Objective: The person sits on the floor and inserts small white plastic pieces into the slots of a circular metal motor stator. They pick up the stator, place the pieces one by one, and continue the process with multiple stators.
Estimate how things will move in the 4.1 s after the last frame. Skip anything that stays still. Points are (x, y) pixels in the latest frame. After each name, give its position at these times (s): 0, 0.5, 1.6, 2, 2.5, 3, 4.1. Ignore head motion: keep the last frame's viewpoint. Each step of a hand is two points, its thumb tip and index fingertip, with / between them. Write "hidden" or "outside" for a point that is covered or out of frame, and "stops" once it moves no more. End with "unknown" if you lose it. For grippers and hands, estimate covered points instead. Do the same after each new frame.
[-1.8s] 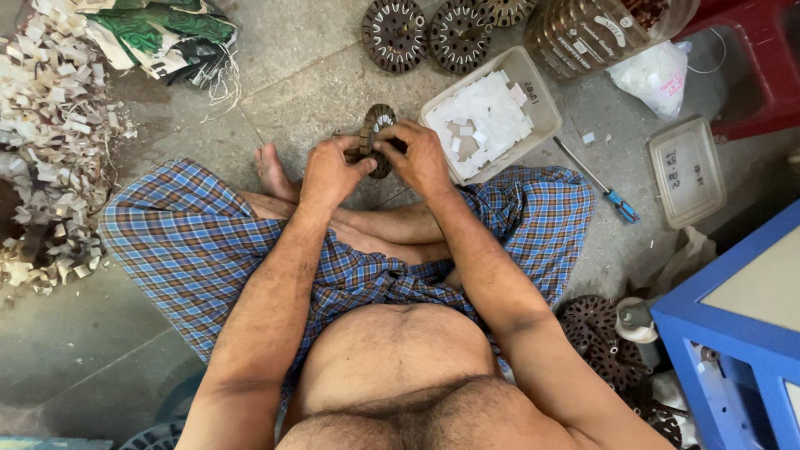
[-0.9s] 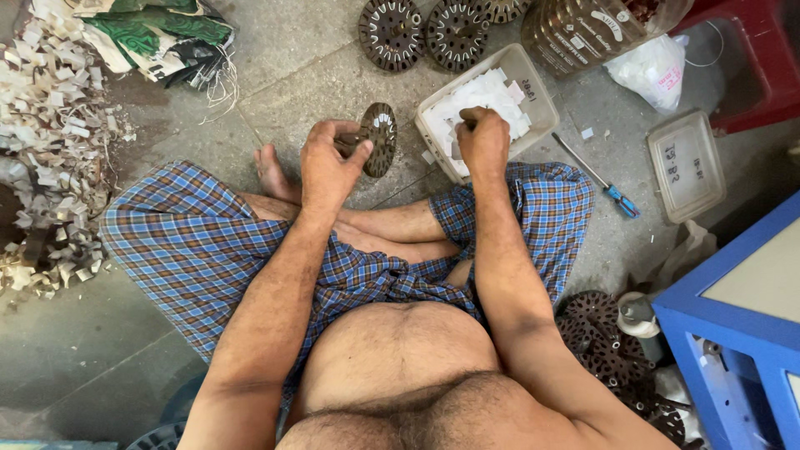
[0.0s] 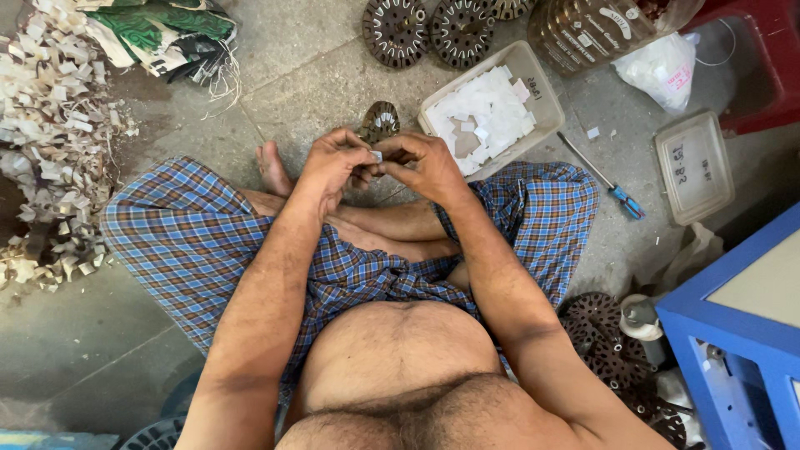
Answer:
small white plastic piece: (376, 156) (381, 133) hidden hidden hidden hidden hidden
left hand: (373, 151)/(366, 149) (373, 151)/(366, 130) (371, 142)/(361, 116) (375, 138)/(362, 115) (381, 146)/(380, 140) (376, 145)/(372, 144) (371, 159)/(362, 138)
right hand: (381, 168)/(379, 148) (381, 137)/(381, 126) (441, 138)/(444, 129) (455, 123)/(463, 121) (392, 143)/(394, 133) (381, 159)/(380, 142) (380, 144)/(382, 127)

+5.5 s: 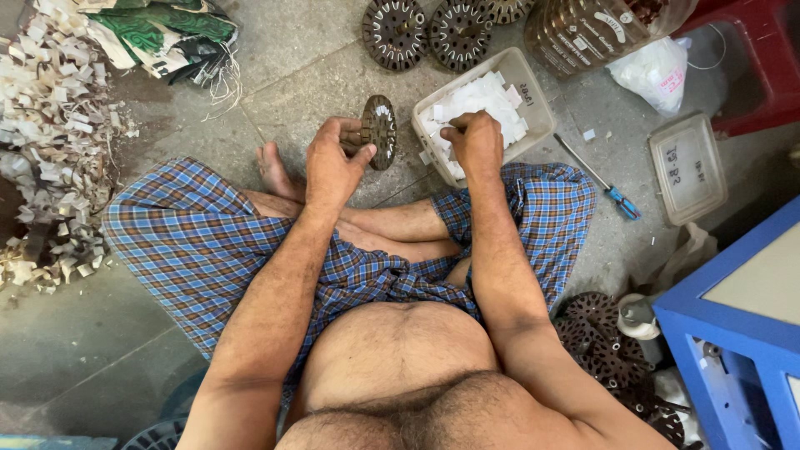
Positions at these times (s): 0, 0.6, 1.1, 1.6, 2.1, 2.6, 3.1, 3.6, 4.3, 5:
small white plastic piece: hidden hidden hidden hidden hidden hidden hidden (415, 125) (383, 149) (383, 126)
left hand: (372, 148)/(358, 126) (382, 151)/(379, 144) (377, 152)/(371, 151) (372, 153)/(365, 133) (372, 156)/(361, 136) (372, 155)/(360, 132) (371, 146)/(358, 118) (375, 133)/(374, 138) (380, 153)/(380, 145) (372, 147)/(359, 126)
right hand: (443, 132)/(450, 124) (392, 149)/(393, 144) (382, 170)/(380, 148) (380, 135)/(382, 125) (375, 143)/(378, 121) (379, 139)/(379, 127) (439, 143)/(440, 132) (421, 127)/(414, 117) (390, 151)/(394, 147) (382, 133)/(388, 122)

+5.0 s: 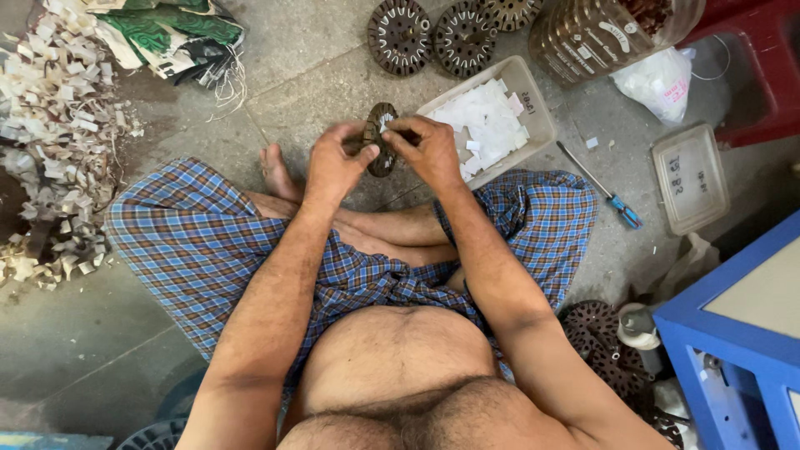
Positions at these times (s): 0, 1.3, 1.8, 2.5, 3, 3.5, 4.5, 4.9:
small white plastic piece: hidden hidden hidden hidden hidden (401, 136) (376, 150) (380, 131)
small white plastic piece: hidden hidden hidden hidden hidden (365, 128) (352, 196) (352, 196)
left hand: (374, 149)/(361, 128) (372, 143)/(363, 122) (371, 141)/(362, 120) (370, 141)/(360, 119) (383, 141)/(378, 122) (365, 135)/(360, 124) (370, 148)/(362, 145) (370, 151)/(365, 130)
right hand: (384, 135)/(390, 125) (435, 141)/(435, 126) (444, 135)/(448, 122) (461, 122)/(468, 109) (437, 131)/(441, 106) (409, 139)/(410, 126) (379, 162)/(380, 142) (381, 135)/(382, 127)

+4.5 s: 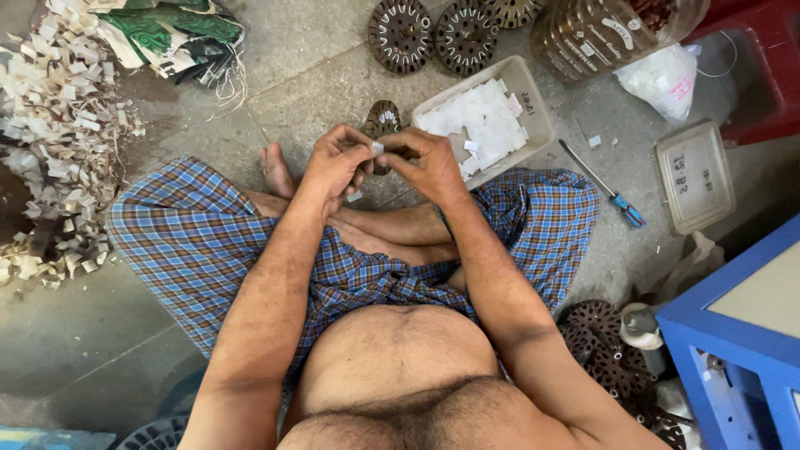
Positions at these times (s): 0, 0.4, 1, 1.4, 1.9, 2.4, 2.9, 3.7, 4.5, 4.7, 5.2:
plastic tub of white pieces: (484, 122) (484, 122) (484, 122) (508, 123) (530, 123) stops
small white plastic piece: (378, 149) (381, 129) hidden hidden hidden hidden hidden hidden hidden hidden hidden
small white plastic piece: (354, 195) (354, 195) (354, 195) (354, 195) (354, 195) (354, 195) (354, 195) (354, 195) (354, 195) (357, 190) (367, 177)
small white plastic piece: (422, 162) (422, 162) (422, 162) (422, 162) (419, 163) (384, 148) (384, 159) (382, 132) hidden hidden hidden
left hand: (371, 147)/(363, 143) (371, 149)/(366, 128) (372, 147)/(364, 125) (375, 152)/(362, 122) (370, 137)/(358, 113) (382, 148)/(384, 147) (381, 154)/(378, 152) (375, 153)/(368, 130) (376, 150)/(364, 118) (373, 141)/(363, 111) (370, 127)/(361, 112)
right hand: (380, 161)/(381, 140) (382, 134)/(383, 125) (381, 133)/(384, 124) (415, 128)/(412, 118) (426, 150)/(421, 148) (393, 161)/(393, 152) (387, 158)/(389, 153) (383, 134)/(385, 124) (384, 188)/(379, 178) (371, 195)/(377, 193) (369, 207)/(371, 197)

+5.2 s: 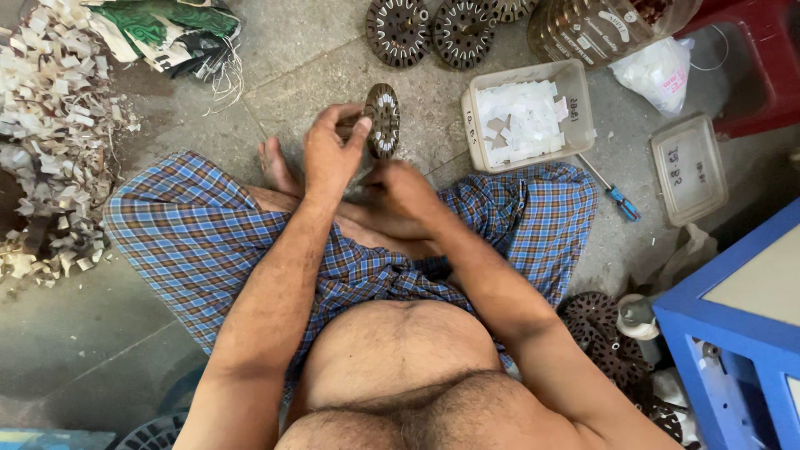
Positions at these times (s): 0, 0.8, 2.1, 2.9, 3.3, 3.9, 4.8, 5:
small white plastic piece: (363, 170) (379, 148) (381, 121) hidden hidden hidden hidden hidden
small white plastic piece: hidden hidden hidden hidden (494, 90) (386, 136) (383, 130) (380, 131)
left hand: (367, 121)/(358, 106) (379, 142)/(373, 141) (374, 135)/(365, 123) (375, 128)/(368, 116) (375, 126)/(365, 109) (382, 140)/(380, 134) (370, 149)/(357, 125) (369, 152)/(357, 127)
right hand: (366, 202)/(368, 192) (385, 162)/(383, 140) (380, 124)/(384, 115) (483, 131)/(500, 121) (493, 95)/(497, 91) (392, 143)/(393, 131) (386, 137)/(390, 125) (382, 137)/(383, 129)

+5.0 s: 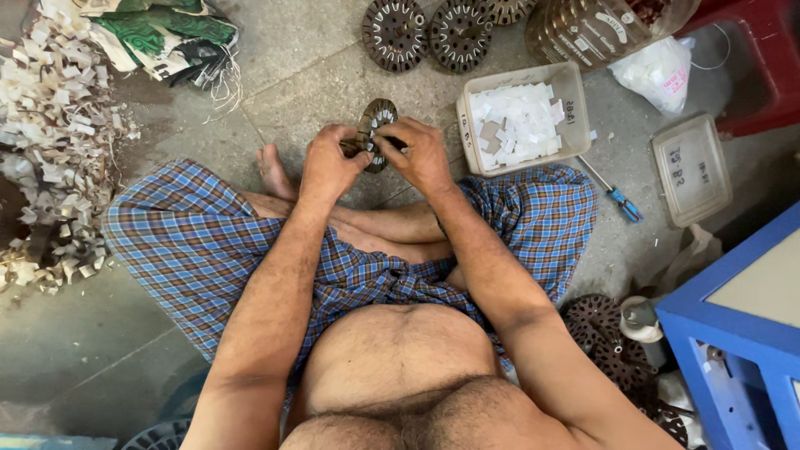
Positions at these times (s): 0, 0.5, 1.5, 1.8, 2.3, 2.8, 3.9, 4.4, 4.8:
round slotted metal stator with shaft: (376, 134) (374, 133) (396, 143) (388, 140) (399, 59) hidden hidden hidden hidden
dark slotted metal stator with shaft: hidden hidden hidden hidden hidden hidden (643, 283) (609, 282) (652, 227)
left hand: (367, 155)/(354, 131) (367, 155)/(358, 131) (363, 166)/(375, 148) (352, 155)/(368, 131) (365, 154)/(353, 123) (364, 149)/(355, 125) (361, 168)/(359, 151) (376, 161)/(374, 143) (412, 162)/(427, 142)
right hand: (378, 140)/(380, 132) (376, 137)/(379, 126) (383, 128)/(393, 110) (388, 122)/(402, 113) (410, 39)/(417, 24) unknown

